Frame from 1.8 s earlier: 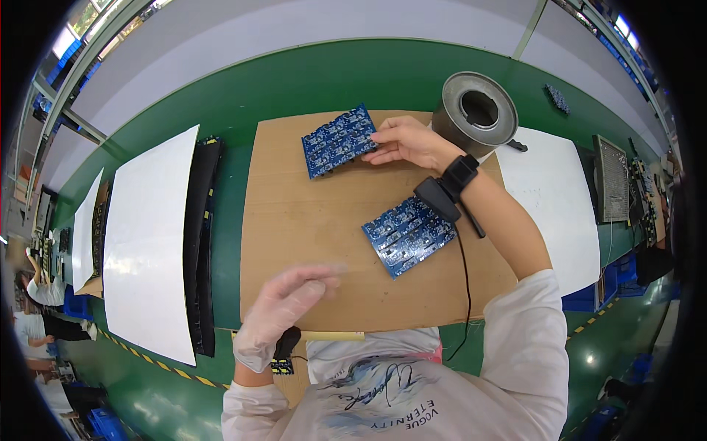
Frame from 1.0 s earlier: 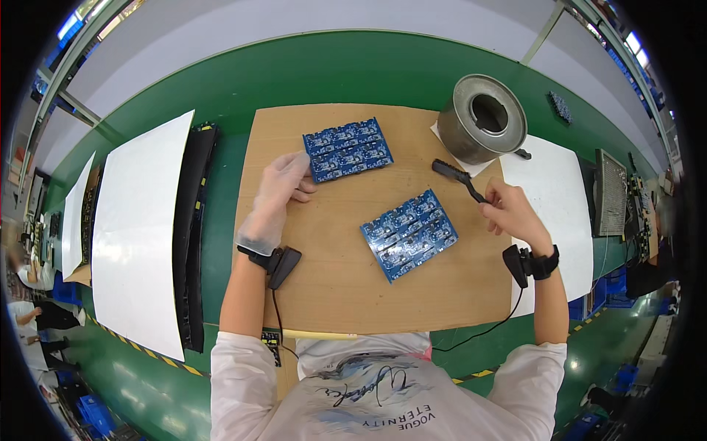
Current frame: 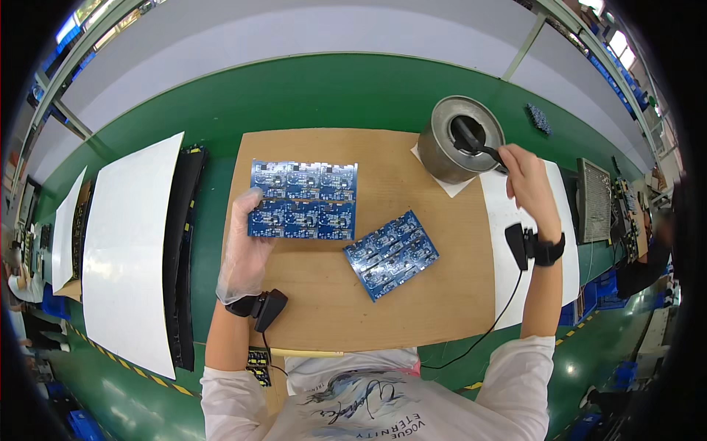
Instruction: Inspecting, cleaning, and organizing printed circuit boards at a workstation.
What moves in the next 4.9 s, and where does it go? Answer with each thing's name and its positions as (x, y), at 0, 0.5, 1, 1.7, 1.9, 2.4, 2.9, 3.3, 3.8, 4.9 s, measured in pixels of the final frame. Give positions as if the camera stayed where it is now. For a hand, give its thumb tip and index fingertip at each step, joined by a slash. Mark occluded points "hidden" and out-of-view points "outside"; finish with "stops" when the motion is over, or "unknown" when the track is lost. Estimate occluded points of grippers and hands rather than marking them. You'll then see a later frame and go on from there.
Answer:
blue circuit board panel: (303, 200) (303, 223) (305, 227) (298, 225) (299, 225) (307, 227) (302, 228) (302, 226) stops
black cleaning brush: (484, 149) (483, 150) (471, 150) (313, 216) (298, 229) (278, 242) (302, 194) (312, 201) (296, 258) (305, 186)
left hand: (258, 190)/(273, 185) (260, 211)/(286, 204) (265, 221)/(288, 211) (262, 222)/(276, 200) (267, 229)/(277, 200) (284, 256)/(280, 203) (274, 237)/(281, 205) (253, 217)/(283, 204) (252, 222)/(283, 211) (248, 221)/(285, 208)
right hand: (505, 149)/(499, 154) (516, 167)/(512, 153) (505, 178)/(503, 158) (382, 234)/(364, 210) (363, 252)/(336, 234) (348, 277)/(300, 249) (370, 227)/(340, 204) (380, 232)/(353, 207) (357, 284)/(325, 256) (363, 212)/(343, 194)

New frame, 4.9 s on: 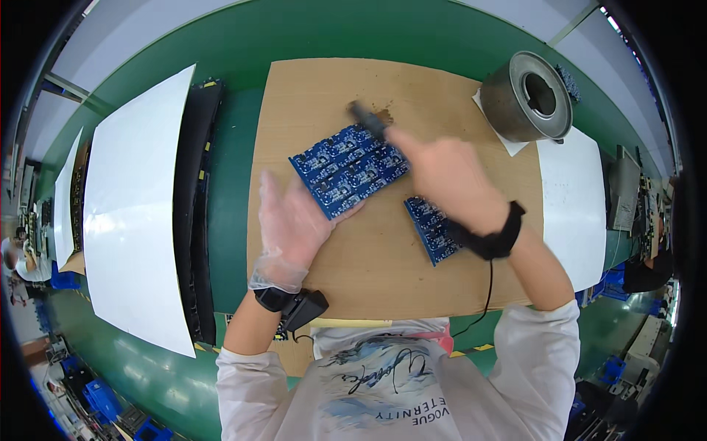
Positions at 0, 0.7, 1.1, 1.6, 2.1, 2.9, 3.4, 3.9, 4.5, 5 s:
blue circuit board panel: (434, 229) (434, 229) (455, 211) (419, 199) (420, 196) (420, 201) (421, 193) (415, 198) (415, 194) (415, 190)
black cleaning brush: (376, 126) (533, 99) (555, 125) (557, 130) (485, 178) (456, 175) (460, 205) (480, 198) (484, 176) (435, 177)
left hand: (282, 167)/(329, 151) (392, 243)/(402, 237) (435, 226)/(438, 227) (401, 204)/(411, 196) (398, 211)/(402, 195) (405, 225)/(401, 194) (402, 220)/(401, 193) (389, 209)/(396, 190) stops
right hand: (425, 162)/(401, 139) (543, 106)/(540, 102) (565, 155)/(564, 139) (561, 163)/(564, 143) (502, 229)/(483, 199) (494, 219)/(468, 189) (503, 247)/(479, 220) (507, 249)/(492, 218) (517, 222)/(498, 183) (484, 210)/(458, 180)

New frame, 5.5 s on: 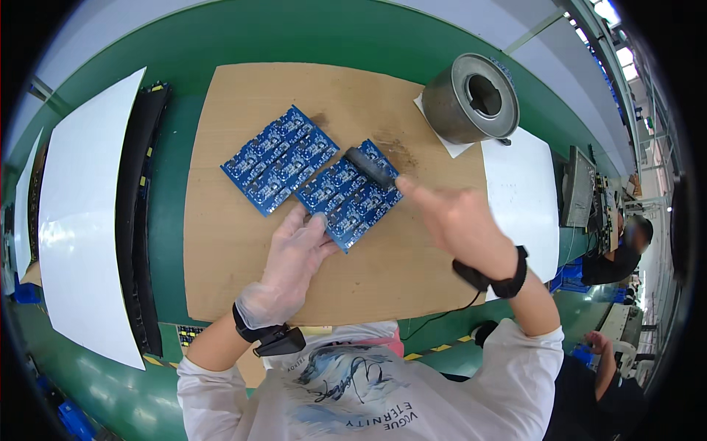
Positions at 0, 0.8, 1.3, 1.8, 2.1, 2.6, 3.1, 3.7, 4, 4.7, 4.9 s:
blue circuit board panel: (350, 195) (351, 194) (351, 195) (328, 186) (347, 190) (341, 189) (348, 186) (344, 185) (339, 184) (360, 199) (360, 199)
black cleaning brush: (382, 178) (372, 184) (406, 193) (414, 193) (420, 193) (366, 162) (382, 176) (393, 177) (394, 157) (463, 188) (462, 190)
left hand: (320, 215)/(329, 196) (319, 211)/(328, 195) (324, 212)/(334, 195) (272, 215)/(284, 198) (293, 207)/(303, 194) (298, 205)/(306, 187) (296, 202)/(305, 194) (303, 207)/(300, 188) (300, 206)/(297, 183) (150, 204)/(170, 183) (139, 209)/(158, 192)
right hand: (435, 201)/(410, 174) (437, 212)/(411, 184) (455, 226)/(432, 202) (411, 217)/(399, 185) (426, 219)/(421, 192) (387, 195)/(384, 175) (392, 208)/(389, 198) (411, 210)/(400, 186) (403, 180)/(400, 171) (441, 215)/(449, 195) (382, 176)/(387, 142)

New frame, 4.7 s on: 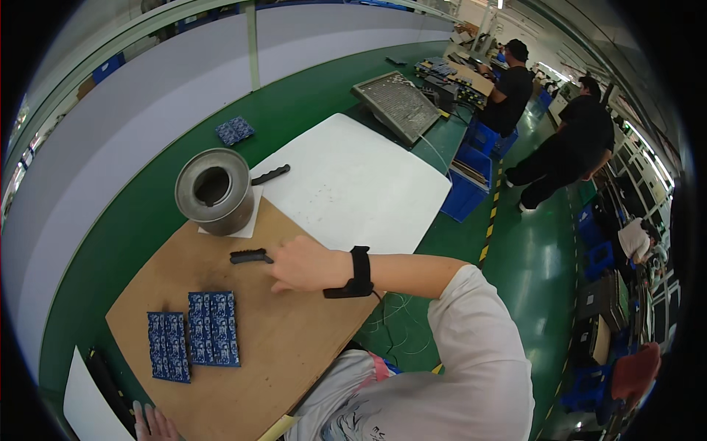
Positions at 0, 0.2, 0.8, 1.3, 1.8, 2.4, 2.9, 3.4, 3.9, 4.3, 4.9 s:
blue circuit board panel: (168, 346) (168, 346) (163, 364) (80, 338) (104, 297) (99, 293) (103, 291) (110, 283) (119, 279) (115, 297) (99, 299)
left hand: (136, 421)/(139, 403) (140, 428)/(142, 413) (145, 391)/(154, 376) (89, 388)/(75, 366) (90, 325)/(77, 315) (94, 335)/(63, 326) (69, 323)/(80, 309) (67, 316)/(71, 294) (71, 315)/(76, 295) (70, 309)/(73, 285) (57, 340)/(51, 313)
right hand: (278, 284)/(267, 267) (199, 317)/(185, 295) (138, 354)/(135, 345) (85, 288)/(67, 250) (114, 259)/(104, 237) (108, 257)/(101, 236) (114, 238)/(109, 221) (122, 224)/(115, 213) (131, 216)/(123, 211) (133, 235)/(128, 191) (110, 292)/(96, 259)

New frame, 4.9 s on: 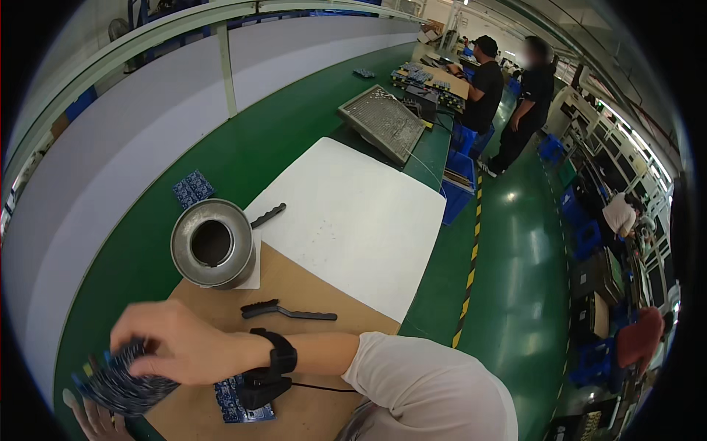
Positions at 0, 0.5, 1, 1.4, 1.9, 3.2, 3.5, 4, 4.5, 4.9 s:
blue circuit board panel: (124, 381) (112, 369) (127, 368) (126, 376) (126, 368) (126, 363) (110, 387) (113, 361) (113, 373) (122, 368)
left hand: (87, 423)/(69, 392) (113, 420)/(95, 397) (134, 425)/(97, 416) (102, 426)/(97, 390) (98, 414)/(98, 387) (123, 404)/(100, 378) (112, 424)/(84, 408) (88, 429)/(65, 401) (104, 419)/(93, 393) (109, 411)/(101, 382)
right hand: (144, 385)/(119, 355) (125, 295)/(123, 292) (132, 317)/(115, 296) (142, 309)/(121, 298) (143, 298)/(121, 292) (145, 321)/(124, 294) (136, 308)/(126, 313) (115, 299)/(98, 279) (121, 321)/(105, 303) (133, 312)/(120, 300)

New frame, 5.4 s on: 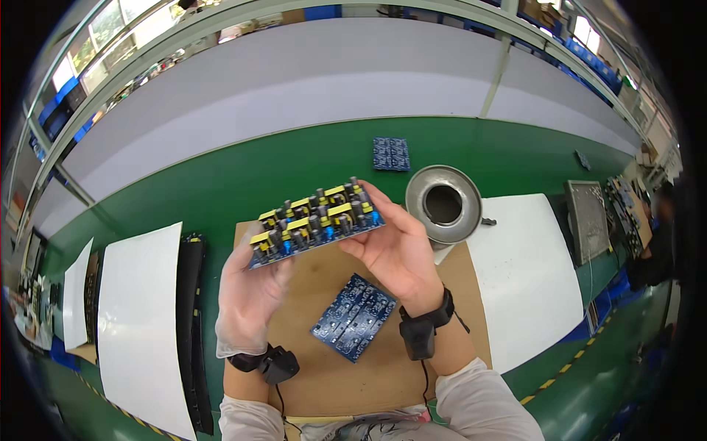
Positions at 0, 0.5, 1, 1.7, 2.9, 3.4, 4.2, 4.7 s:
blue circuit board panel: (316, 224) (316, 217) (317, 219) (322, 228) (319, 232) (324, 231) (337, 261) (309, 222)
left hand: (246, 237)/(264, 215) (252, 221)/(279, 208) (252, 216)/(284, 210) (247, 228)/(277, 211) (250, 231)/(271, 213) (253, 226)/(283, 208) (320, 266)/(303, 208) (243, 215)/(275, 209)
right hand: (382, 198)/(355, 181) (385, 195)/(360, 181) (389, 201)/(364, 186) (385, 202)/(357, 190) (386, 213)/(376, 171) (393, 209)/(372, 177) (358, 258)/(350, 220) (378, 203)/(357, 197)

